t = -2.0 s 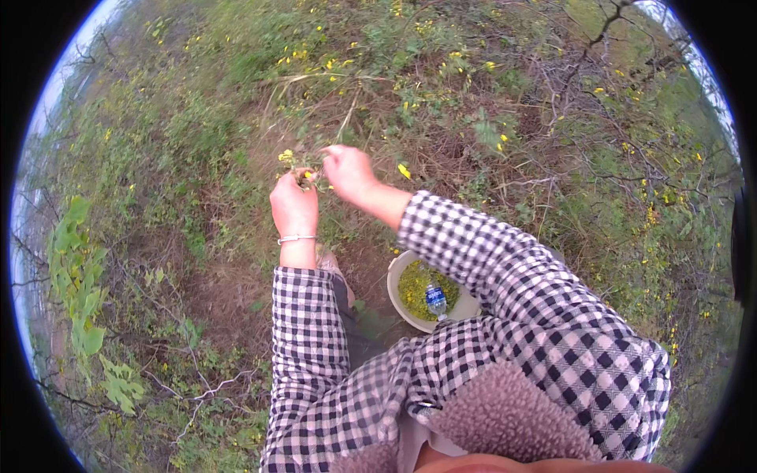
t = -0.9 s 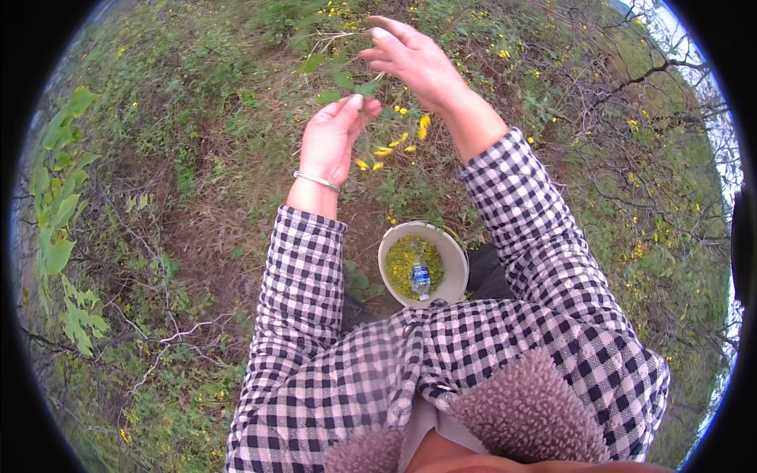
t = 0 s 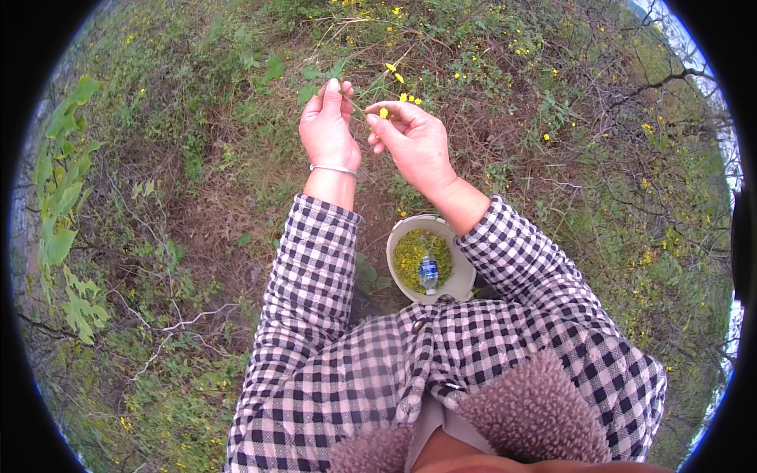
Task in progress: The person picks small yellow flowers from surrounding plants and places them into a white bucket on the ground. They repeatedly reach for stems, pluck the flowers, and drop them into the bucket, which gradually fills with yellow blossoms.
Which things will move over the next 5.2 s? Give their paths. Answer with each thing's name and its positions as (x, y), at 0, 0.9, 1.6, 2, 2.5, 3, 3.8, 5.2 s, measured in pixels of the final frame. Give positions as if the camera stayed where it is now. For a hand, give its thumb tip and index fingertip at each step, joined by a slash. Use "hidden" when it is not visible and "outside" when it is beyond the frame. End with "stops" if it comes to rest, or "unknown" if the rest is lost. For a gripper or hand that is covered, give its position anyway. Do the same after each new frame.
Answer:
leafy green stem with yellow flowers: (369, 88) (370, 97) (295, 100) hidden hidden hidden hidden hidden
long pale branching flower stalk: (349, 21) (349, 21) (349, 21) (349, 21) (349, 21) (349, 21) (370, 96) (331, 337)
left hand: (330, 84)/(335, 82) (327, 93)/(333, 92) (253, 112)/(274, 118) (289, 90)/(304, 108) (333, 180)/(326, 171) (290, 285)/(284, 270) (300, 309)/(285, 280) (278, 284)/(271, 272)
right hand: (369, 121)/(366, 111) (417, 125)/(413, 108) (448, 194)/(443, 185) (440, 128)/(431, 116) (469, 113)/(470, 107) (398, 202)/(400, 194) (427, 114)/(433, 108) (351, 280)/(349, 279)

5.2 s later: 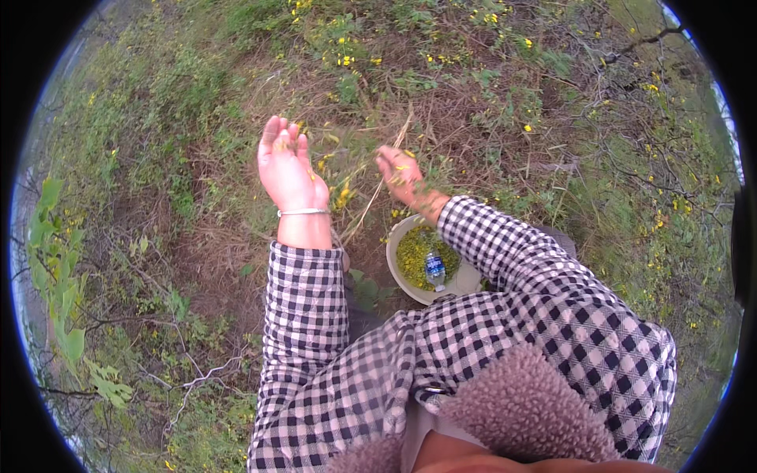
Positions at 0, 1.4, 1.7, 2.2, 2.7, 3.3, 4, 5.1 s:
long pale branching flower stalk: (361, 207) (283, 163) (288, 164) (299, 174) (289, 176) (286, 155) (288, 169) (290, 172)
left hand: (284, 132)/(275, 121) (303, 132)/(319, 127) (309, 133)/(328, 129) (336, 138)/(359, 133) (315, 142)/(327, 138) (327, 125)/(336, 122) (349, 146)/(355, 155) (342, 154)/(347, 158)
right hand: (380, 156)/(377, 156) (357, 135)/(364, 107) (359, 195)/(355, 172) (350, 152)/(354, 141) (378, 189)/(372, 184) (363, 105)/(352, 117) (349, 158)/(344, 163) (365, 164)/(356, 176)

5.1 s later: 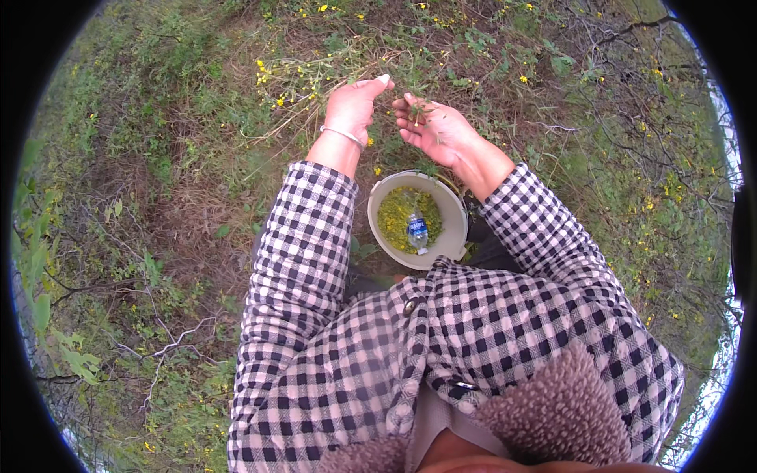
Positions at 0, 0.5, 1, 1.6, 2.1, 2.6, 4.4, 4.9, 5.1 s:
long pale branching flower stalk: (317, 85) (321, 82) (313, 72) (308, 68) (327, 70) (324, 50) stops
thin sprig with small yellow buds: hidden hidden hidden hidden hidden (422, 105) (470, 118) (457, 100) (457, 99)
left hand: (384, 78)/(389, 85) (396, 82)/(403, 101) (377, 69)/(388, 80) (354, 64)/(376, 70) (385, 82)/(402, 92) (437, 118)/(426, 126) (459, 100)/(476, 123) (444, 100)/(455, 121) (439, 99)/(441, 127)
right hand: (409, 96)/(396, 107) (428, 92)/(410, 106) (398, 199)/(414, 216) (411, 112)/(422, 99) (388, 170)/(391, 166) (410, 57)/(399, 47) (472, 78)/(461, 70) (472, 96)/(457, 76) (471, 97)/(461, 83)

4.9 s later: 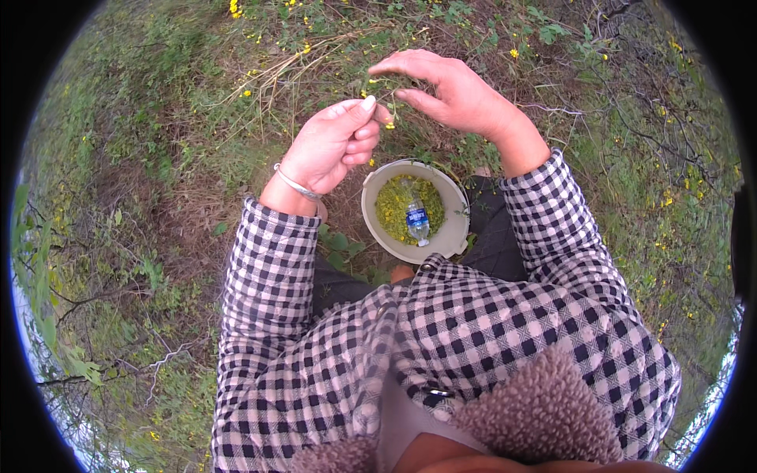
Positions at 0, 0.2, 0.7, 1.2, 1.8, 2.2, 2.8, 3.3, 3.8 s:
thin sprig with small yellow buds: (384, 97) (382, 96) (378, 97) (378, 104) (397, 84) (366, 90) (368, 79) hidden hidden
slender stem with a yellow flower cluster: hidden hidden hidden hidden hidden hidden hidden (215, 7) outside
handful of yellow blossoms: hidden (368, 110) hidden hidden hidden hidden hidden (252, 98) (265, 85)
left hand: (368, 100)/(384, 120) (361, 100)/(368, 130) (349, 93)/(363, 94) (329, 89)/(345, 93) (328, 88)/(336, 92) (352, 97)/(360, 107) (320, 89)/(339, 100) (235, 72)/(250, 79) (249, 58)/(264, 68)
right hand: (403, 89)/(381, 71) (400, 90)/(386, 78) (391, 95)/(388, 87) (391, 101)/(396, 97) (405, 77)/(404, 73) (366, 89)/(365, 79) (373, 83)/(355, 69) outside outside

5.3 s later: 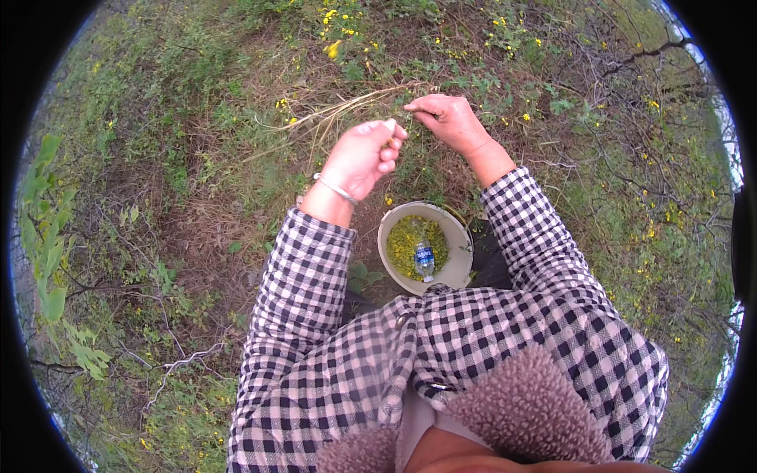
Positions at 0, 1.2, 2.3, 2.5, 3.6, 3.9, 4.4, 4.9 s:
slender stem with a yellow flower cluster: (341, 57) (311, 58) (354, 38) (348, 41) (344, 40) (317, 83) (332, 61) (341, 60)
left hand: (390, 122)/(399, 134) (323, 93)/(337, 107) (361, 106)/(367, 119) (368, 113)/(372, 128) (306, 94)/(330, 109) (329, 104)/(334, 124) (303, 101)/(311, 126) (309, 102)/(315, 124)
right hand: (414, 115)/(409, 107) (398, 117)/(391, 106) (377, 93)/(380, 98) (369, 98)/(377, 102) (383, 94)/(383, 85) (386, 96)/(382, 88) (394, 99)/(389, 89) (392, 101)/(388, 92)

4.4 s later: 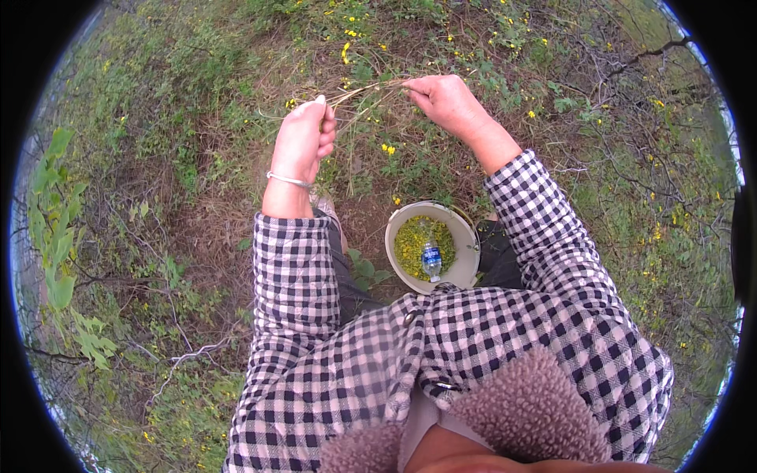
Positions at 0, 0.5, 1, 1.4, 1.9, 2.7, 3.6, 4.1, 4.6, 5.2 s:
slender stem with a yellow flower cluster: (350, 56) (359, 55) (404, 55) (416, 104) (427, 163) hidden hidden hidden hidden hidden
branching stem with yellow blossoms: hidden hidden hidden hidden hidden (369, 20) (370, 44) (341, 67) (374, 112) (327, 87)
left hand: (321, 93)/(328, 118) (327, 95)/(333, 116) (452, 228)/(446, 231) (477, 174)/(484, 156) (452, 189)/(450, 192) (456, 226)/(459, 228) (448, 236)/(446, 238) (444, 240)/(442, 240) (410, 143)/(402, 144) (365, 115)/(363, 114)
right hand: (410, 95)/(405, 85) (408, 97)/(405, 88) (437, 104)/(430, 92) (463, 147)/(455, 138) (478, 162)/(464, 151) (349, 61)/(339, 56) (390, 81)/(397, 89) (383, 109)/(378, 106) (390, 131)/(379, 128) (372, 111)/(365, 104)

